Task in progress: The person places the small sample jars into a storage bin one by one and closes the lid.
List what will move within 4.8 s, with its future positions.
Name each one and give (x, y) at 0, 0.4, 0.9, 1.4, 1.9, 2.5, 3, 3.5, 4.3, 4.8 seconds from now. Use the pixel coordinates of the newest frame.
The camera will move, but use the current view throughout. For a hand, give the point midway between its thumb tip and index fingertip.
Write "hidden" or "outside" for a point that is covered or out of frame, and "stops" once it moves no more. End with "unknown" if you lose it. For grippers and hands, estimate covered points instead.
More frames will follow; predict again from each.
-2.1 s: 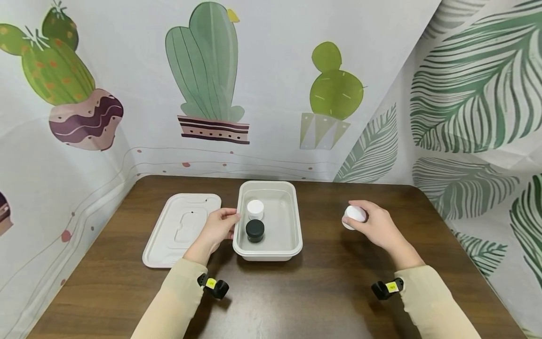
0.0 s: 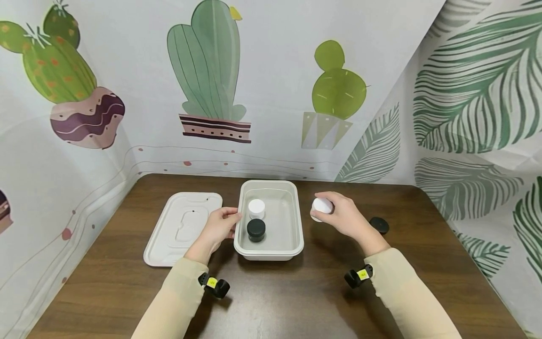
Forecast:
small white jar: (321, 209) (315, 206) (309, 204) (303, 203) (296, 202) (289, 203) (281, 205) (276, 205) stops
right hand: (315, 205) (310, 203) (303, 201) (297, 199) (290, 200) (281, 200) (275, 203) (271, 203) stops

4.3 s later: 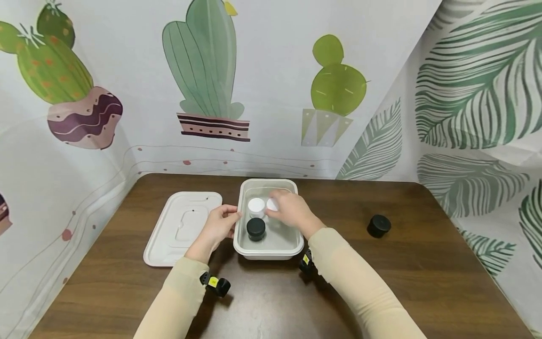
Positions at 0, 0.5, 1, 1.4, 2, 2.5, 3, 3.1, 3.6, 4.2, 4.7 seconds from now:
right hand: (268, 203) (268, 204) (268, 206) (268, 207) (269, 209) (270, 209) (269, 206) (269, 204) (270, 202) (279, 202) (287, 203)

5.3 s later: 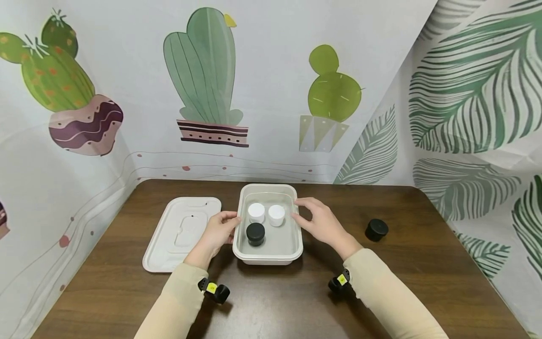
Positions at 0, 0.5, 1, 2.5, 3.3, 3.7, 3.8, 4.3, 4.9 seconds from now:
right hand: (295, 209) (304, 211) (311, 213) (334, 213) (348, 212) (354, 211) (356, 211) (365, 211) (369, 213)

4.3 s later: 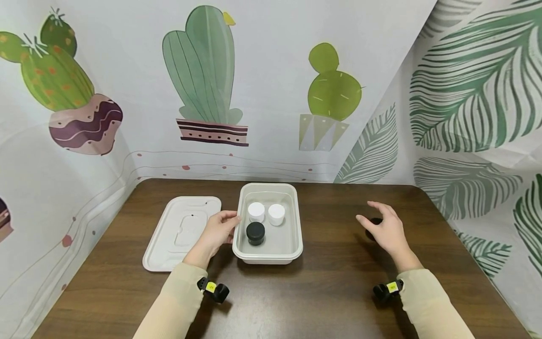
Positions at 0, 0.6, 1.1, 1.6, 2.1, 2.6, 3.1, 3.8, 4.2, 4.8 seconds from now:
small black jar: (374, 227) (374, 227) (374, 227) (376, 226) (375, 226) (370, 223) (364, 222) (357, 220) (354, 221) (347, 222)
right hand: (365, 210) (369, 212) (371, 214) (371, 217) (369, 216) (364, 215) (357, 212) (351, 211) (348, 211) (341, 213)

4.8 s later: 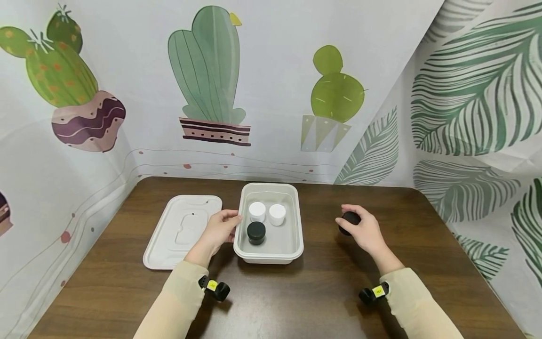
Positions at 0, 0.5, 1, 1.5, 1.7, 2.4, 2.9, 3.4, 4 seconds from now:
small black jar: (349, 222) (345, 222) (341, 222) (336, 222) (334, 222) (322, 221) (316, 219) (311, 218) (299, 220)
right hand: (342, 213) (337, 213) (333, 213) (327, 214) (324, 213) (313, 213) (306, 213) (300, 211) (289, 215)

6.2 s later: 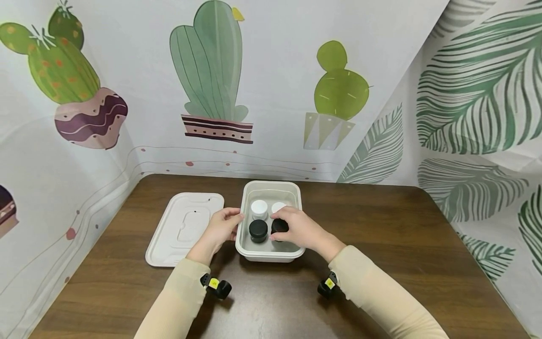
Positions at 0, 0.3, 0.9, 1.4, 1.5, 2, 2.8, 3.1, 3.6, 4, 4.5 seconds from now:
left hand: (245, 214) (244, 214) (245, 214) (246, 213) (246, 212) (249, 209) (251, 207) (247, 206) (231, 207) (222, 208) (212, 207)
right hand: (272, 229) (272, 230) (271, 232) (271, 232) (272, 231) (275, 228) (276, 224) (272, 220) (262, 212) (253, 207) (240, 207)

